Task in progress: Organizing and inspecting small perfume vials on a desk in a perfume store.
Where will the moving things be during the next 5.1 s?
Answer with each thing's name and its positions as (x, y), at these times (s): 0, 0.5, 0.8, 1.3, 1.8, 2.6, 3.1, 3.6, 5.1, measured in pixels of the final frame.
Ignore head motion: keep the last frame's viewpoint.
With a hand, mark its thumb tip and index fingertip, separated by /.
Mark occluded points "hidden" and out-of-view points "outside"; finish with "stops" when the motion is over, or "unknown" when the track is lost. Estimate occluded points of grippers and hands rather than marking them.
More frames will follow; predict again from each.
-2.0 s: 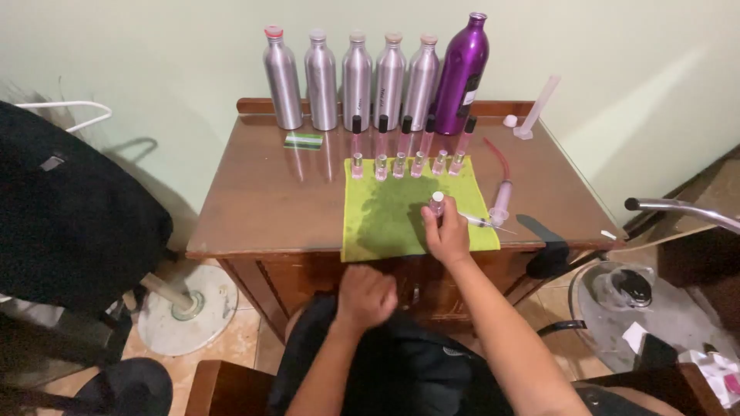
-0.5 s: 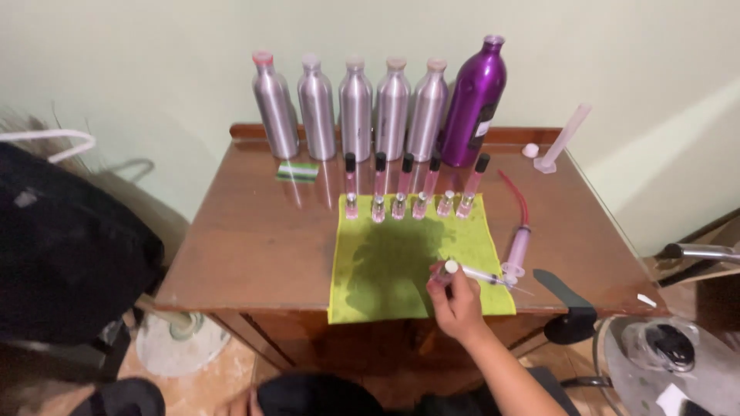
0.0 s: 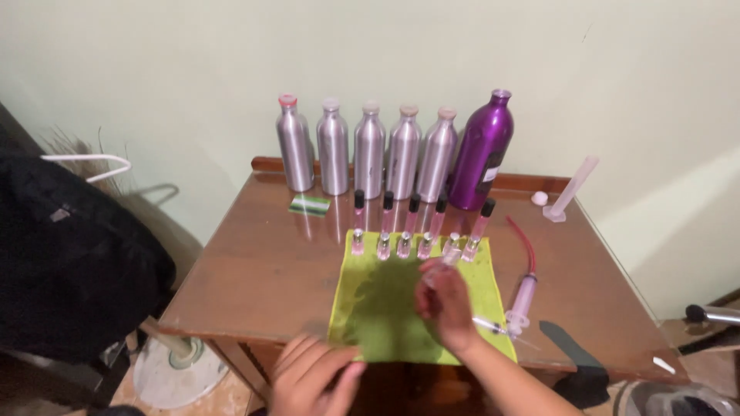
small glass perfume vial: (437, 272) (472, 227) (448, 223) (483, 225) (532, 307) (580, 303) (569, 276) (548, 237) (458, 265)
silver vial cap: (450, 258) (480, 215) (458, 210) (486, 211) (516, 295) (565, 292) (561, 259) (554, 224) (404, 209)
small syringe with needle: (488, 325) (488, 325) (488, 325) (488, 325) (517, 304) (563, 272) (565, 272) (586, 260) (586, 260)
large syringe with red tube: (523, 300) (523, 300) (523, 300) (523, 300) (523, 300) (523, 300) (550, 272) (571, 259) (571, 259)
left hand: (363, 361)/(358, 356) (440, 238)/(444, 228) (440, 253)/(438, 236) (433, 259)/(436, 232) (434, 268)/(442, 241) (443, 273)/(444, 252) (444, 275)/(458, 247) (448, 274)/(459, 244) (408, 215)/(404, 210)
right hand: (433, 270)/(422, 283) (466, 234)/(458, 237) (444, 226)/(437, 230) (469, 236)/(471, 232) (529, 327)/(534, 302) (578, 313)/(569, 296) (545, 296)/(569, 285) (532, 245)/(528, 240) (448, 270)/(442, 259)

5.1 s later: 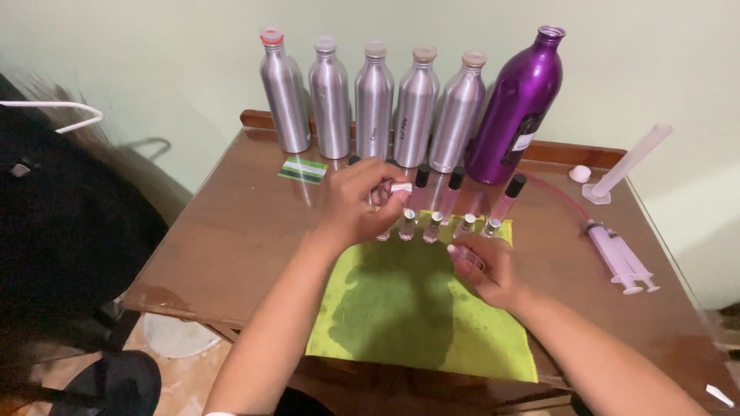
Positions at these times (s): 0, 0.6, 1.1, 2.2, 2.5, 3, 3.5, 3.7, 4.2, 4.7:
small glass perfume vial: (466, 257) (466, 254) (561, 211) (535, 218) (572, 238) (387, 331) (378, 297) (376, 300) stops
silver vial cap: (401, 187) (352, 237) hidden (497, 240) stops
roller ball insert: (451, 248) (452, 246) (579, 195) (529, 205) (582, 224) (390, 322) (389, 283) (386, 286) stops
left hand: (406, 195)/(402, 188) (353, 253)/(360, 238) (396, 249)/(400, 236) outside/(480, 385) (410, 372)/(413, 348) (381, 343)/(378, 332) (373, 315)/(382, 291) (368, 318)/(378, 297) (362, 318)/(370, 309) (363, 319)/(368, 311)
right hand: (453, 262)/(448, 247) (453, 259)/(447, 244) (581, 210)/(548, 203) (508, 244)/(517, 224) (540, 240)/(541, 235) (374, 342)/(376, 309) (484, 252)/(496, 241) (488, 248)/(496, 241) (496, 248)/(502, 237) (492, 255)/(496, 241)

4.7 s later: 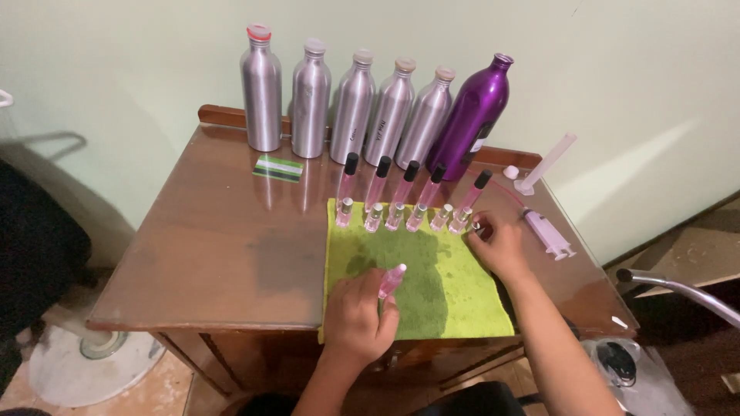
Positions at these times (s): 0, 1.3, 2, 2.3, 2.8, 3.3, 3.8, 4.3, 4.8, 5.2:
small glass perfume vial: (392, 282) (380, 285) (382, 277) (382, 276) (366, 281) (367, 283) (375, 283) (374, 277) (372, 277) (495, 138)
roller ball insert: (401, 269) (383, 278) (386, 264) (387, 258) (389, 247) (429, 208) (455, 183) stops
left hand: (384, 298)/(388, 290) (381, 287)/(372, 291) (407, 305)/(380, 289) (407, 295)/(379, 291) (390, 283)/(374, 278) (390, 287)/(376, 278) (392, 288)/(384, 283) (382, 284)/(386, 271) (374, 288)/(368, 260) (410, 294)/(380, 257)
right hand: (469, 236)/(470, 224) (388, 282)/(385, 272) (387, 271)/(388, 276) (390, 286)/(397, 274) (391, 252)/(393, 255) (487, 185)/(483, 187) (456, 183)/(454, 185) (507, 166)/(498, 163) (376, 287)/(371, 263) (495, 136)/(476, 117)

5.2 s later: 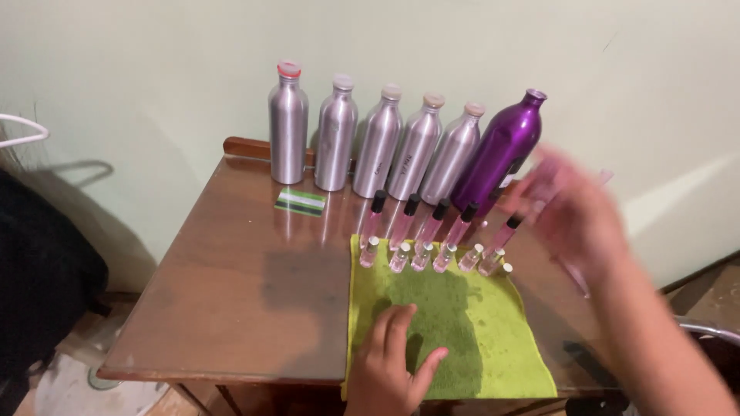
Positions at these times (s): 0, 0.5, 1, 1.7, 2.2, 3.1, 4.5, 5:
small glass perfume vial: (543, 185) (553, 88) (551, 84) (582, 169) (535, 301) (518, 290) (511, 296) (511, 296)
small glass perfume vial: (490, 265) (490, 265) (490, 265) (490, 265) (490, 265) (490, 265) (474, 387) (462, 377)
silver vial cap: (498, 254) (498, 254) (498, 254) (498, 254) (498, 254) (498, 254) (498, 379) (486, 372)
left hand: (445, 351)/(411, 307) (445, 349)/(415, 310) (442, 347)/(416, 311) (441, 353)/(416, 311) (439, 408)/(448, 354) (497, 408)/(498, 389) (486, 407)/(474, 373) (475, 398)/(475, 370)
right hand: (545, 183)/(521, 160) (546, 75)/(554, 92) (544, 67)/(558, 84) (580, 182)/(580, 155) (528, 308)/(532, 299) (510, 298)/(518, 285) (494, 376)/(495, 395) (499, 387)/(487, 374)

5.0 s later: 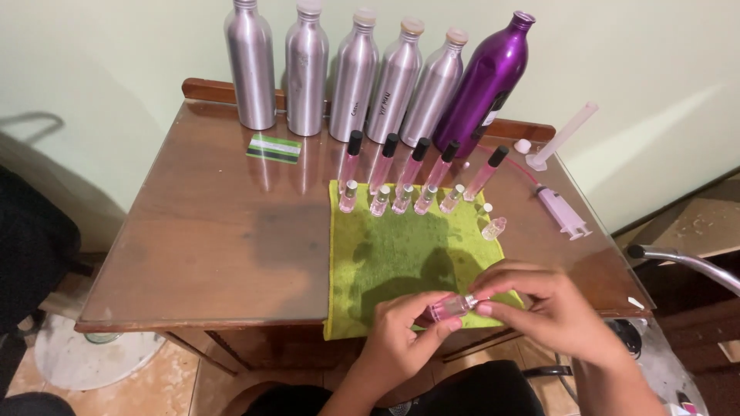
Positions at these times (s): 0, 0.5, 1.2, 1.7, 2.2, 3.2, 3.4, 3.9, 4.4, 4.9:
small glass perfume vial: (446, 309) (416, 285) (413, 281) (397, 293) (409, 297) (413, 300) (414, 298) (418, 278) (421, 285) (412, 284)
silver vial cap: (469, 302) (486, 213) (472, 207) stops
roller ball insert: hidden (437, 272) (434, 268) (413, 285) (408, 297) (398, 303) (396, 303) (399, 283) (409, 283) (466, 225)
left hand: (458, 324)/(459, 300) (423, 296)/(432, 274) (418, 293)/(423, 275) (412, 303)/(408, 289) (424, 289)/(397, 305) (419, 294)/(398, 304) (435, 302)/(397, 303) (433, 304)/(398, 289) (443, 315)/(401, 297) (431, 303)/(405, 289)
right hand: (481, 313)/(470, 303) (491, 222)/(484, 213) (464, 210)/(464, 212) (503, 260)/(493, 261) (435, 288)/(431, 280) (416, 311)/(415, 303) (414, 303)/(417, 302) (425, 278)/(416, 275) (429, 285)/(428, 288) (479, 226)/(476, 226)

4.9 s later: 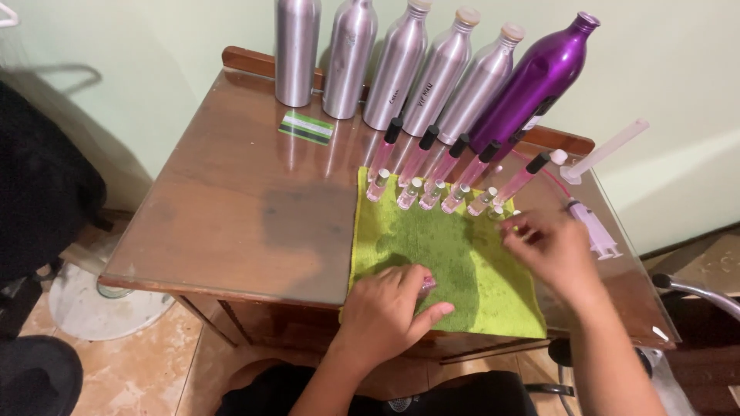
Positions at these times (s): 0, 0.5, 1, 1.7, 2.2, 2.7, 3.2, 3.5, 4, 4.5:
small glass perfume vial: (427, 284) (429, 285) (428, 285) (428, 286) (429, 287) (425, 273) (429, 292) (533, 249) (615, 9) (605, 6)
roller ball insert: (505, 231) hidden hidden (503, 162) (504, 163) (505, 165) (505, 165) (505, 165) (505, 165) hidden
left hand: (449, 306)/(422, 289) (456, 311)/(423, 290) (455, 311)/(422, 289) (455, 311)/(422, 289) (456, 309)/(423, 289) (421, 282)/(427, 257) (421, 292)/(434, 271) (447, 316)/(418, 268) (438, 297)/(415, 254) (439, 294)/(417, 251)
right hand: (505, 233)/(502, 233) (549, 207)/(538, 204) (517, 164)/(512, 169) (505, 169)/(503, 163) (504, 168)/(506, 159) (644, 155)/(660, 147) (417, 299)/(432, 262) (532, 253)/(523, 234) (612, 10)/(622, 5) (609, 5)/(594, 5)

